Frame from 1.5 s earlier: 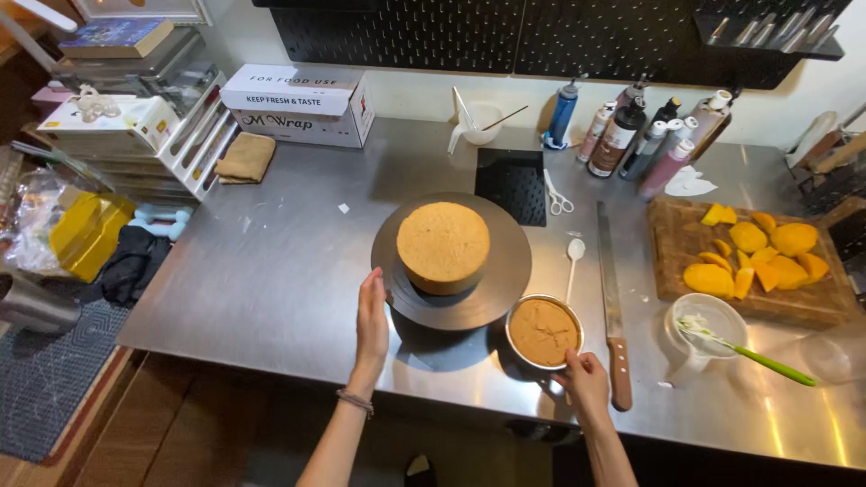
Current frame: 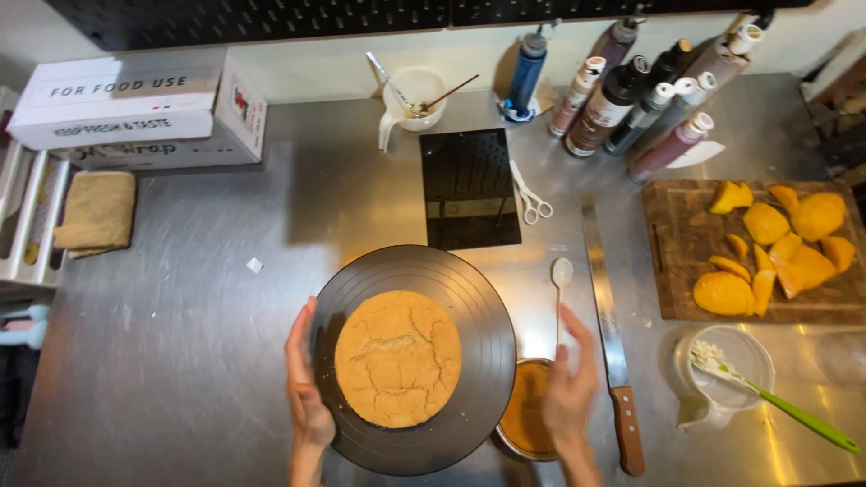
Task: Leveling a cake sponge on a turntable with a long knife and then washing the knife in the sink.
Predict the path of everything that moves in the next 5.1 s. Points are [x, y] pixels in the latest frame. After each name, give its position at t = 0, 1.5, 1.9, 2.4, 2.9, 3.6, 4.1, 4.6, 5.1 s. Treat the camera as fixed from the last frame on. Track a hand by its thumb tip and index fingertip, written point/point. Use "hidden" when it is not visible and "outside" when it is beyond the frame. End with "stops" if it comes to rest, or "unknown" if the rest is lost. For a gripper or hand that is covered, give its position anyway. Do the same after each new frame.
round dark cake turntable: [413, 360] [418, 351] [417, 344] [420, 333] [426, 344] [425, 344] [420, 349] [409, 355] [407, 361]
large pale sponge cake: [398, 358] [419, 333] [417, 325] [423, 315] [429, 328] [437, 320] [434, 306] [425, 306] [425, 309]
long knife with wooden handle: [612, 345] [448, 444] [440, 459] outside outside outside outside outside [414, 478]
left hand: [304, 383]/[313, 309] [434, 350]/[461, 315] [441, 342]/[459, 300] [452, 326]/[452, 282] [439, 337]/[458, 301] [434, 294]/[416, 247] [415, 294]/[395, 262] [401, 300]/[369, 276] [390, 294]/[380, 263]
right hand: [561, 343]/[565, 311] outside outside outside outside outside outside outside outside

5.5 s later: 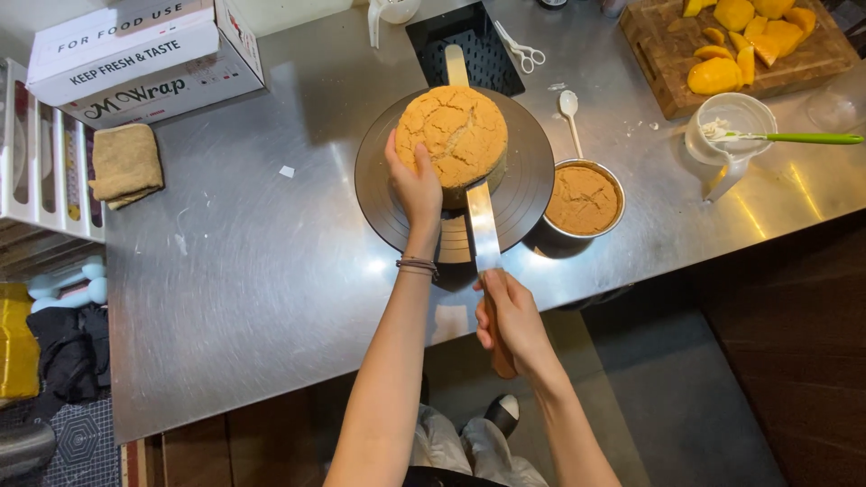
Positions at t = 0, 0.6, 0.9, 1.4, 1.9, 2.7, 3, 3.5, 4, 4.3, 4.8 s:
large pale sponge cake: [452, 141] [449, 141] [451, 148] [444, 145] [443, 133] [472, 154] [472, 154] [472, 154] [472, 154] [472, 154] [459, 158]
thin round sponge slice: hidden hidden hidden hidden hidden hidden [480, 140] [329, 50] [348, 108] [365, 100] [365, 100]
long knife with wooden handle: [482, 223] [472, 235] [470, 270] [452, 239] [434, 203] [407, 175] [562, 238] [698, 169] [663, 161] [660, 141] [649, 174]
left hand: [418, 144]/[395, 129] [405, 132]/[402, 114] [403, 140]/[395, 121] [383, 158]/[393, 127] [376, 164]/[397, 131] [244, 107]/[285, 92] [462, 129]/[433, 108] [291, 50]/[294, 32] [361, 123]/[363, 93] [364, 141]/[354, 135] [495, 179]/[512, 140]
right hand: [490, 270]/[475, 291] [482, 287]/[466, 307] [484, 336]/[469, 353] [462, 293]/[448, 311] [442, 246]/[429, 267] [436, 292]/[424, 295] [531, 346]/[536, 333] [686, 270]/[713, 266] [675, 247]/[704, 228] [612, 197]/[604, 190] [654, 259]/[681, 244]

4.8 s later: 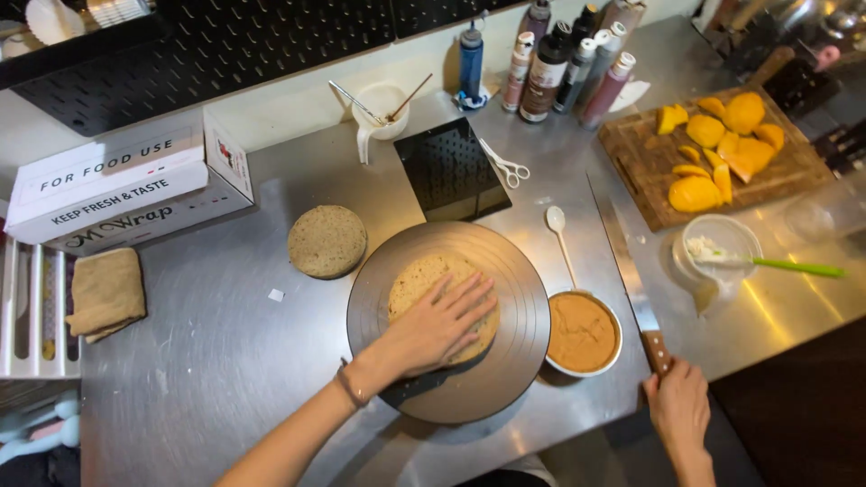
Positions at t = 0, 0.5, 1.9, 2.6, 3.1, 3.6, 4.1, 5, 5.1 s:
round dark cake turntable: [448, 322] [448, 322] [469, 306] [482, 316] [481, 309] [478, 310] [478, 310] [479, 318] [476, 320]
large pale sponge cake: [442, 311] [461, 292] [460, 286] [478, 297] [479, 288] [473, 287] [471, 285] [466, 282] [462, 282]
long knife with wooden handle: [632, 287] [573, 360] [509, 412] [531, 412] [533, 430] [537, 423] [523, 423] [507, 403] [492, 366]
left hand: [479, 338]/[493, 297] [492, 322]/[508, 276] [491, 285]/[472, 249] [492, 308]/[502, 271] [496, 282]/[479, 249] [488, 294]/[489, 256] [490, 283]/[474, 251] [472, 291]/[470, 259] [472, 291]/[466, 258]
right hand: [651, 376]/[675, 360] [552, 457]/[523, 447] outside outside outside outside outside [525, 486]/[502, 485] [507, 435]/[485, 438]

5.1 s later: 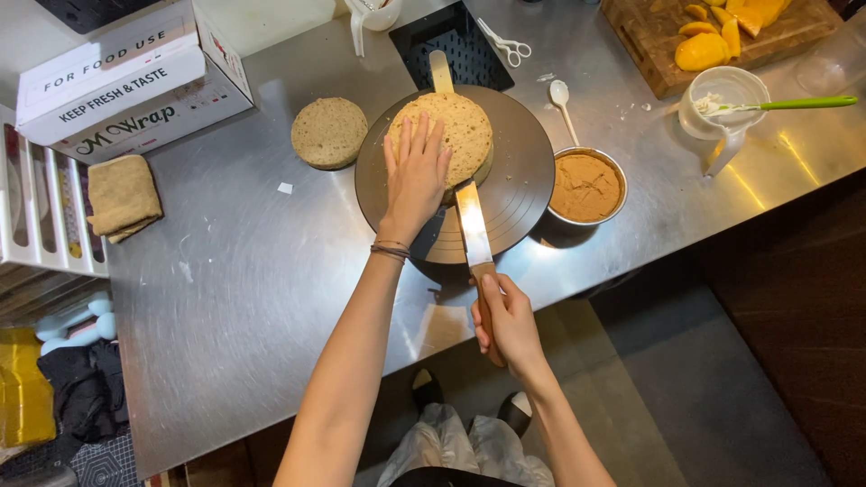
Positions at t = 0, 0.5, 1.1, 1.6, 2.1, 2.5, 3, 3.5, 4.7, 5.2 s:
round dark cake turntable: [455, 176] [459, 177] [448, 171] [445, 167] [504, 183] stops
large pale sponge cake: [440, 143] [443, 146] [428, 143] [425, 143] [423, 142] [412, 149] [440, 175] [443, 209] [253, 173] [253, 173]
long knife with wooden handle: [471, 216] [481, 269] [450, 237] [433, 231] [418, 229] [342, 164] [664, 145] hidden [680, 110] [680, 110]
small round metal cake pan: [586, 188] [586, 188] [586, 188] [586, 188] [586, 188] [586, 188] [586, 188] [586, 188] [586, 188] [634, 192]
small golden-brown sponge cake: [586, 187] [586, 187] [586, 187] [586, 187] [586, 187] [586, 187] [586, 187] [586, 187] [586, 187] [632, 192]
left hand: [451, 154]/[443, 119] [410, 145]/[391, 121] [397, 151]/[376, 133] [359, 157]/[380, 143] [355, 168]/[383, 155] [329, 157]/[369, 150] [389, 205]/[383, 202] [387, 214]/[399, 205] [200, 198]/[176, 208] [592, 278]/[603, 274]
right hand: [486, 275]/[467, 286] [504, 345]/[486, 347] [470, 308]/[457, 316] [449, 300]/[439, 312] [424, 296]/[410, 303] [402, 272]/[392, 287] [675, 219]/[701, 190] unknown

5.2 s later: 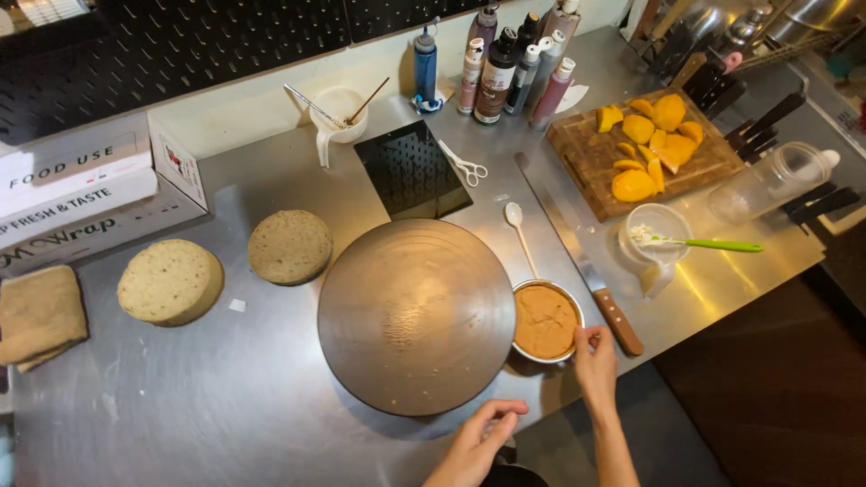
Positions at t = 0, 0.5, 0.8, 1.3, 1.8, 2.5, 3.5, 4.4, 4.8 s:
long knife with wooden handle: [580, 257] [580, 257] [580, 257] [580, 257] [580, 257] [580, 257] [599, 253] [477, 268] [478, 270]
small round metal cake pan: [545, 322] [570, 332] [476, 286] [430, 282] [413, 276] [424, 261] [242, 375] [259, 385] [259, 385]
small golden-brown sponge cake: [544, 321] [566, 329] [472, 284] [431, 283] hidden hidden [429, 318] stops
round metal pan base disc: hidden hidden hidden hidden [418, 265] [423, 252] [422, 284] [416, 270] [420, 275]
left hand: [504, 417]/[515, 410] [525, 363]/[505, 315] [430, 308]/[431, 270] [377, 300]/[395, 258] [426, 341]/[427, 282] [451, 317]/[431, 279] [194, 436]/[222, 404] [405, 279]/[379, 256] [405, 281]/[383, 258]
right hand: [584, 331]/[587, 337] [635, 313]/[610, 311] [514, 242]/[473, 242] [482, 257]/[459, 236] [463, 235]/[448, 224] [439, 227]/[447, 198] [614, 316]/[613, 313] [502, 337]/[494, 343] [499, 338]/[490, 342]

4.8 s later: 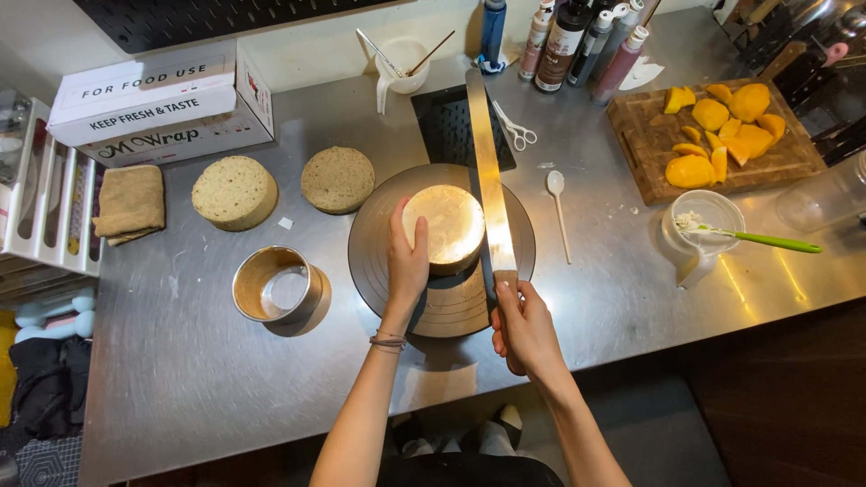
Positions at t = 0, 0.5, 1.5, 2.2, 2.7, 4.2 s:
long knife with wooden handle: [497, 225] [487, 229] [445, 249] [426, 250] [430, 173] [609, 251]
small golden-brown sponge cake: [447, 264] [445, 262] [459, 252] stops
round metal pan base disc: [442, 225] [440, 223] [460, 228] [460, 228] [460, 228] [277, 291]
left hand: [422, 219]/[406, 197] [415, 213]/[404, 196] [406, 231]/[401, 205] [434, 252]/[400, 223] [408, 259]/[421, 266] [301, 311]/[291, 302]
right hand: [501, 285]/[494, 291] [489, 286]/[485, 296] [453, 301]/[450, 313] [444, 311]/[448, 324] [527, 323]/[510, 324] [578, 297]/[585, 277]

